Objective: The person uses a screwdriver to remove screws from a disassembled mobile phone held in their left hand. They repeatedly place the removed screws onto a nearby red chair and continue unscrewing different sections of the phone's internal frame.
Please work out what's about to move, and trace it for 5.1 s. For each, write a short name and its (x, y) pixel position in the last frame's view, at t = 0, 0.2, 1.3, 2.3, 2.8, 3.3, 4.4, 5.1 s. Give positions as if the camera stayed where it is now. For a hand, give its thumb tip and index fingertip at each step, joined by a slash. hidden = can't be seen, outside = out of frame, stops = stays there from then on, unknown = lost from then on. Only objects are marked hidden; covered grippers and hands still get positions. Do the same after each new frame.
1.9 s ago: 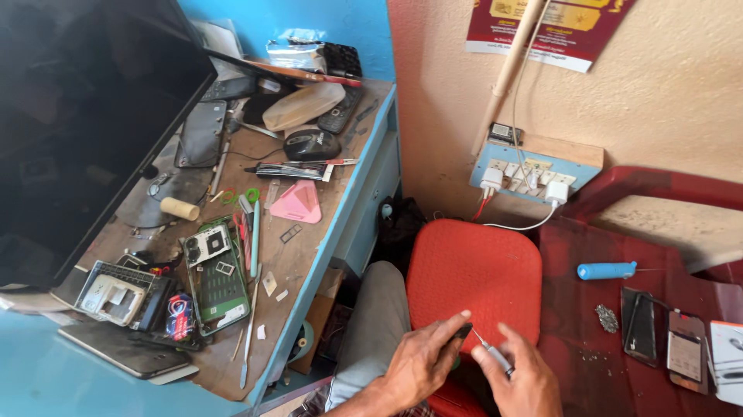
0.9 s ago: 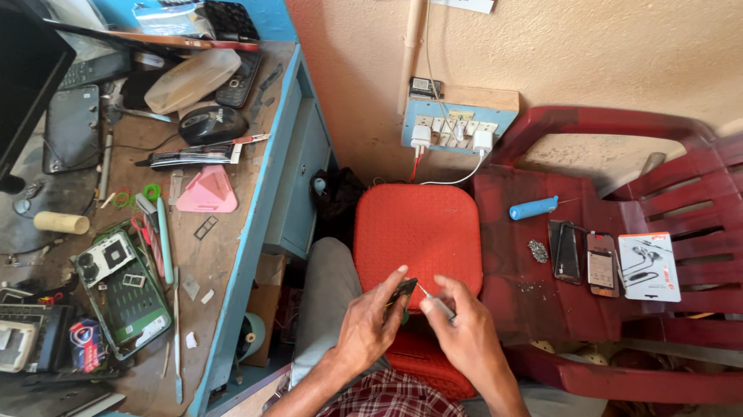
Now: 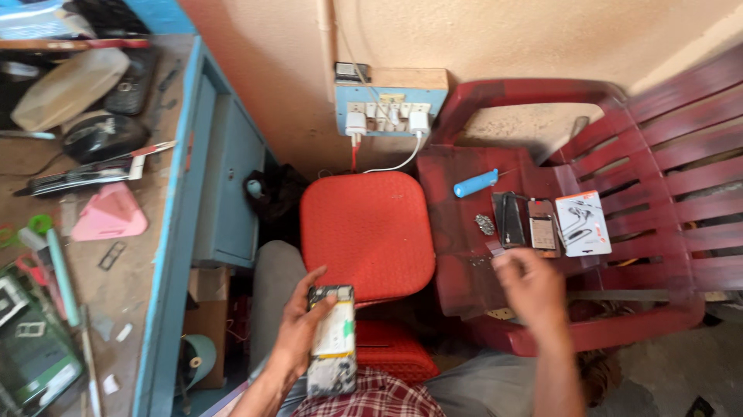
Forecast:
disassembled phone with exposed battery: (332, 341) (334, 343) (329, 329) (390, 313) (378, 342) (373, 335) (370, 335) (366, 327)
small silver screwdriver: (502, 257) (547, 245) (510, 226) (435, 289) (407, 317) (418, 322) (422, 325) (386, 317)
left hand: (334, 299)/(324, 269) (339, 306)/(335, 283) (329, 306)/(321, 283) (394, 282)/(403, 281) (386, 307)/(397, 307) (375, 298)/(386, 298) (372, 305)/(384, 300) (365, 317)/(371, 302)
right hand: (502, 262)/(504, 258) (545, 240)/(545, 235) (501, 227)/(505, 224) (422, 289)/(428, 284) (401, 320)/(402, 307) (409, 325)/(416, 300) (408, 321)/(412, 308) (372, 316)/(375, 300)

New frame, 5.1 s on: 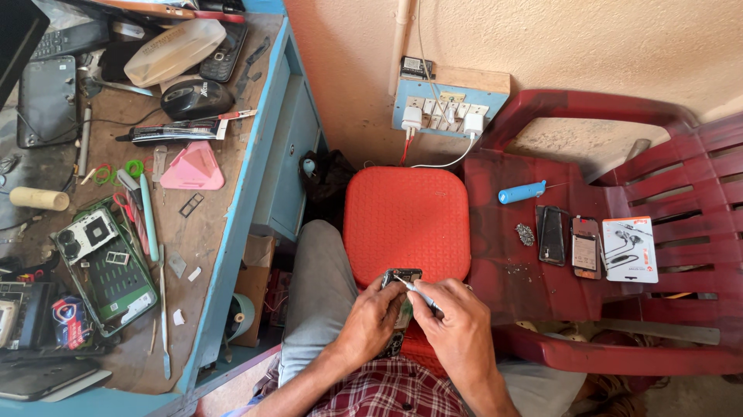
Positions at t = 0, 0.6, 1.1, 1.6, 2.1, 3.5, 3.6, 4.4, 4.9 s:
disassembled phone with exposed battery: (401, 308) (401, 306) (397, 288) (397, 286) (396, 282) (409, 275) (411, 270) (344, 296) (352, 291)
small silver screwdriver: (426, 299) (423, 299) (420, 297) (414, 296) (419, 295) (433, 280) (448, 281) (600, 211) (609, 204)
left hand: (401, 299)/(408, 286) (400, 299)/(409, 283) (388, 303)/(402, 288) (387, 301)/(402, 286) (384, 299)/(401, 281) (397, 291)/(413, 274) (403, 284)/(417, 271) (350, 289)/(351, 285) (357, 280)/(356, 277)
right hand: (412, 296)/(417, 281) (410, 298)/(416, 283) (407, 298)/(419, 286) (412, 286)/(413, 284) (408, 296)/(417, 272) (432, 279)/(433, 273) (445, 280)/(447, 275) (593, 204)/(600, 205) (603, 197)/(609, 198)

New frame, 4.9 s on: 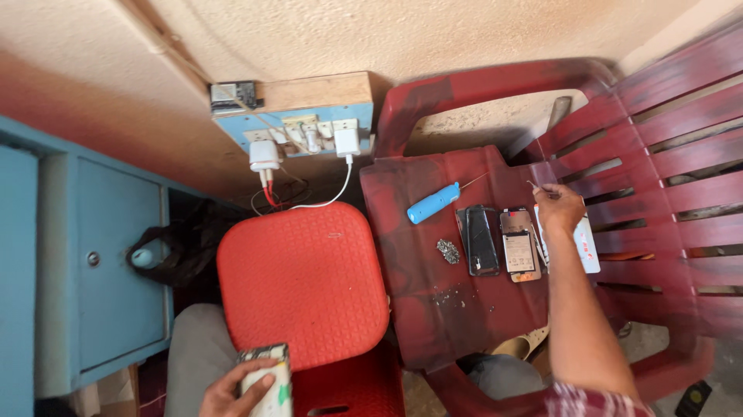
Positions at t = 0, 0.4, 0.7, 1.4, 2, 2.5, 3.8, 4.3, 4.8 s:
disassembled phone with exposed battery: (267, 389) (287, 409) outside outside outside outside outside outside outside
small silver screwdriver: (543, 191) (403, 334) outside outside outside outside outside outside outside
left hand: (270, 374)/(272, 365) (286, 377)/(292, 361) outside outside outside outside outside outside outside
right hand: (535, 185)/(543, 184) (406, 346)/(406, 325) outside outside outside outside outside outside outside

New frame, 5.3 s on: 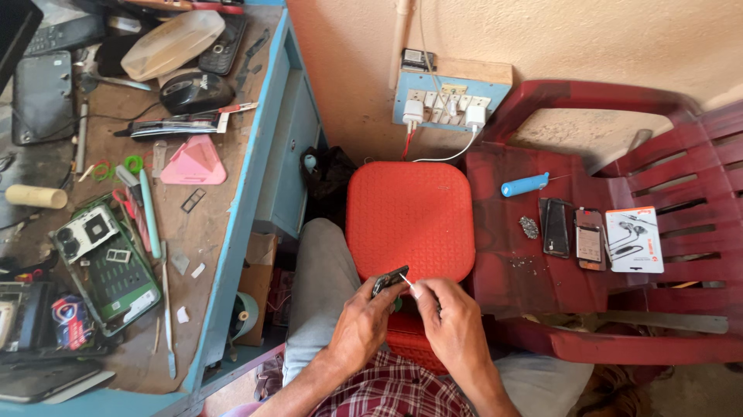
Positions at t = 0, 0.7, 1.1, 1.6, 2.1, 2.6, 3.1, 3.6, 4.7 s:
disassembled phone with exposed battery: (391, 290) (392, 285) (389, 284) (390, 281) (348, 308) (344, 306) stops
small silver screwdriver: (418, 291) (425, 294) (425, 293) (430, 292) (593, 262) (565, 242) (550, 242) (555, 246) (554, 249)
left hand: (385, 306)/(403, 278) (384, 302)/(404, 278) (385, 297)/(402, 276) (387, 296)/(401, 279) (351, 284)/(357, 276) (347, 286)/(352, 281) (345, 286)/(349, 283) stops
right hand: (416, 288)/(422, 280) (417, 288)/(424, 267) (415, 287)/(422, 265) (419, 291)/(424, 274) (587, 259)/(587, 257) (561, 247)/(564, 233) (548, 252)/(548, 236) (546, 251)/(554, 245) (546, 250)/(554, 247)

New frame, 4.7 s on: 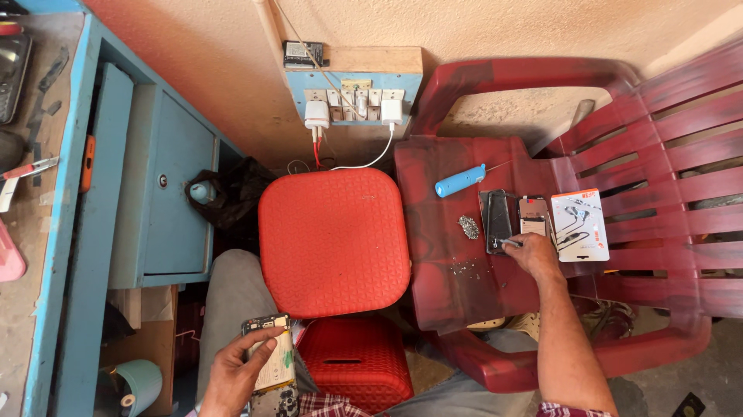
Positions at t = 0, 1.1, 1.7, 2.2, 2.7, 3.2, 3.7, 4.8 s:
disassembled phone with exposed battery: (271, 364) (343, 394) (334, 390) (328, 392) (314, 394) (309, 392) (308, 368) (305, 356)
small silver screwdriver: (512, 243) (395, 366) (398, 385) (385, 392) (360, 388) (338, 384) (336, 379) (327, 363)
left hand: (273, 342)/(280, 333) (350, 361)/(364, 347) (340, 359)/(355, 352) (335, 363)/(348, 356) (327, 372)/(334, 354) (316, 379)/(324, 355) (310, 378)/(320, 353) (298, 373)/(313, 347)
right hand: (504, 246)/(512, 240) (398, 370)/(390, 350) (382, 386)/(386, 364) (367, 392)/(369, 369) (343, 386)/(347, 364) (326, 381)/(327, 360) (319, 382)/(332, 358) (320, 365)/(331, 343)

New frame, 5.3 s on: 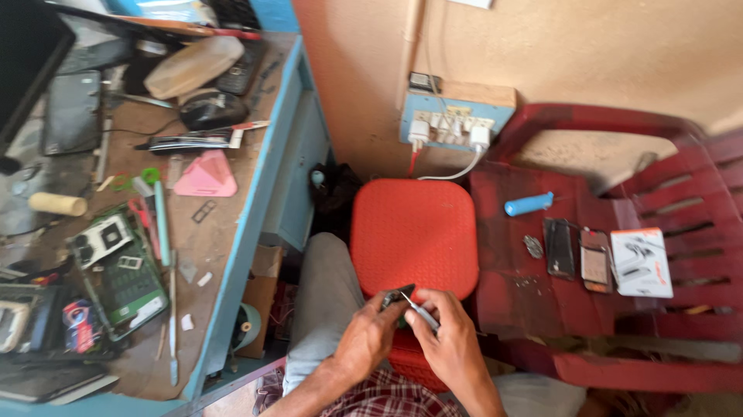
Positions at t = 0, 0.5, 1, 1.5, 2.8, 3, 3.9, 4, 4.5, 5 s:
disassembled phone with exposed battery: (398, 305) (400, 306) (400, 305) (383, 304) (415, 302) (419, 304) (413, 304) (413, 305) (410, 308) (404, 313)
small silver screwdriver: (424, 314) (420, 314) (421, 311) (451, 321) (478, 304) (477, 279) (459, 288) (458, 290) (454, 290) (446, 292)
left hand: (391, 318)/(406, 300) (392, 318)/(409, 298) (391, 319)/(408, 299) (386, 284)/(391, 274) (370, 288)/(380, 283) (382, 302)/(389, 294) (411, 307)/(419, 297) (410, 307)/(418, 299) (409, 302)/(416, 298) (402, 290)/(412, 292)
right hand: (416, 307)/(419, 300) (419, 308)/(421, 297) (416, 309)/(423, 290) (431, 321)/(432, 318) (457, 298)/(459, 292) (455, 282)/(452, 272) (437, 285)/(436, 283) (437, 286)/(437, 284) (434, 289)/(432, 287) (424, 293)/(423, 291)

